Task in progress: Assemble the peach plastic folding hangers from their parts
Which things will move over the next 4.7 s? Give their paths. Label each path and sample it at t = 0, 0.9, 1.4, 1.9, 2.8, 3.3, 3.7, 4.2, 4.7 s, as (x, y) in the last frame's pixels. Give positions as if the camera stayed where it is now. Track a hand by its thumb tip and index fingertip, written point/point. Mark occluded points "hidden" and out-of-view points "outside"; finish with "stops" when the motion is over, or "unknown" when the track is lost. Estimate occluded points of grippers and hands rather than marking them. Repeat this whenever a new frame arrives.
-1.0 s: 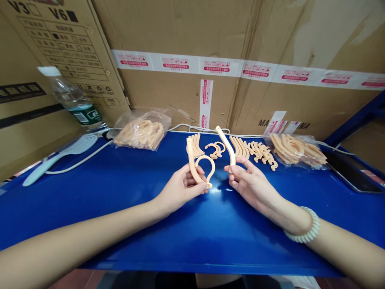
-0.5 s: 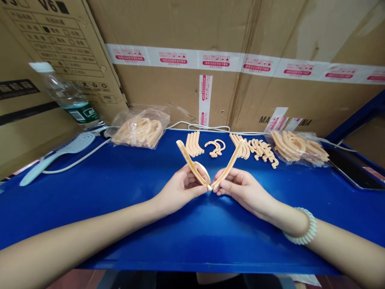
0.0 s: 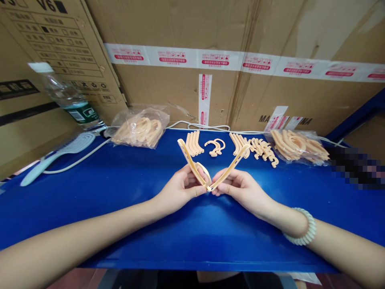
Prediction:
peach hanger arm with hook: (194, 166) (197, 172) (194, 167) (202, 162) (207, 175) (205, 164) (206, 166) stops
peach hanger arm: (232, 166) (233, 169) (238, 173) (236, 169) (238, 177) (235, 168) (236, 170) (237, 168) (239, 168)
left hand: (213, 189)/(203, 178) (211, 191)/(204, 179) (208, 177)/(200, 169) (190, 157)/(186, 152) (191, 174)/(183, 173) (186, 161)/(185, 164) (185, 166)/(183, 166) (186, 164)/(185, 165) (185, 164)/(184, 164)
right hand: (216, 186)/(213, 181) (213, 191)/(213, 185) (225, 178)/(229, 174) (250, 170)/(247, 170) (251, 175)/(250, 177) (247, 167)/(245, 171) (252, 169)/(247, 172) (256, 167)/(256, 170) (261, 170)/(257, 171)

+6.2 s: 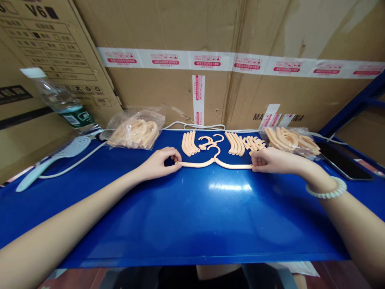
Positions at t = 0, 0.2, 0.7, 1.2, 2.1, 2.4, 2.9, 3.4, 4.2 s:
left hand: (181, 164)/(180, 164) (182, 163)/(180, 164) (182, 159)/(179, 163) (180, 157)/(181, 160) (182, 163)/(180, 164) (182, 163)/(180, 164) (181, 155)/(181, 154) (177, 155)/(182, 159) (174, 156)/(187, 147)
right hand: (253, 169)/(259, 169) (254, 170)/(260, 170) (255, 170)/(261, 171) (253, 170)/(261, 171) (251, 166)/(255, 168) (252, 164)/(255, 167) (252, 164)/(257, 167) (252, 162)/(254, 165) (244, 149)/(241, 150)

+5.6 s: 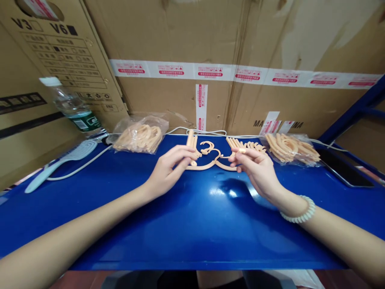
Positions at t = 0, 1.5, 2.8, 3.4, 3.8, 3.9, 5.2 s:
peach hanger arm: (190, 146) (188, 185) (190, 182) (198, 170) (192, 167) (193, 167) (190, 166)
peach hanger hook: (239, 150) (222, 168) (222, 172) (219, 171) (213, 165) (213, 165) (210, 167)
peach hanger arm: (230, 144) (230, 144) (230, 144) (230, 144) (230, 144) (230, 144) (226, 157)
left hand: (189, 157)/(195, 161) (204, 187)/(206, 191) (207, 190)/(206, 191) (211, 192)/(205, 182) (208, 184)/(201, 175) (208, 184)/(201, 175) (206, 186)/(200, 176)
right hand: (236, 154)/(232, 150) (216, 181)/(217, 184) (214, 184)/(218, 185) (211, 183)/(212, 182) (231, 157)/(226, 156) (231, 158)/(225, 158) (224, 177)/(223, 163)

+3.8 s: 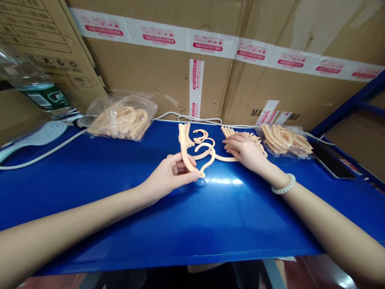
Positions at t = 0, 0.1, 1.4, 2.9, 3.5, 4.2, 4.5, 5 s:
peach hanger arm: (185, 157) (185, 157) (182, 155) (183, 158) (181, 163) (186, 159) (191, 165) (192, 163)
peach hanger hook: (209, 155) (209, 155) (206, 158) (215, 162) (200, 160) (216, 142) (212, 145) (213, 145)
peach hanger arm: (225, 133) (225, 133) (226, 147) (237, 169) (234, 166) (230, 165) stops
left hand: (203, 176)/(195, 166) (203, 176)/(195, 166) (201, 178)/(194, 167) (204, 183)/(195, 173) (205, 183)/(193, 176) (186, 153)/(179, 152) (183, 161)/(185, 162) (184, 162)/(187, 157)
right hand: (228, 147)/(222, 145) (227, 148)/(221, 148) (220, 169)/(220, 153) (209, 186)/(216, 180) (211, 182)/(217, 176) (239, 163)/(241, 165) (239, 164)/(239, 165) (241, 163)/(242, 162)

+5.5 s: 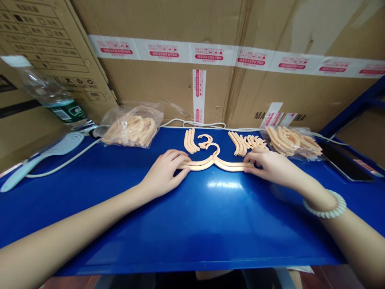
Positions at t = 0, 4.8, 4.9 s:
right hand: (245, 167)/(246, 166) (255, 149)/(250, 149) (246, 149)/(240, 147)

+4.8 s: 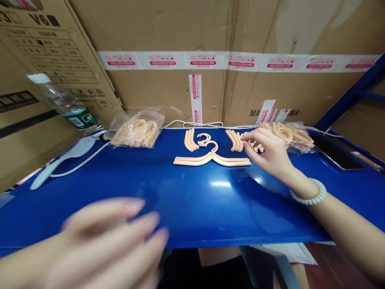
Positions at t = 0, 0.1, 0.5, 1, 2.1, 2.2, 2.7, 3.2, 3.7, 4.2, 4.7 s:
peach hanger arm: (186, 140) (186, 140) (186, 140) (180, 136) (185, 155) (185, 157) (186, 166) (187, 168) (192, 156) (193, 154) (192, 152)
peach hanger hook: (204, 136) (204, 136) (208, 131) (213, 124) (221, 154) (219, 152) (215, 155) (218, 158) (217, 160) (210, 156) (209, 154)
right hand: (246, 143)/(241, 143) (238, 143)/(233, 142) (201, 143)/(202, 144) (211, 125)/(211, 127) (213, 164)/(215, 162) (213, 164)/(213, 164) (210, 167)/(213, 167) (210, 170)/(215, 170) (208, 171)/(214, 173) (224, 150)/(219, 151) (231, 149)/(228, 150)

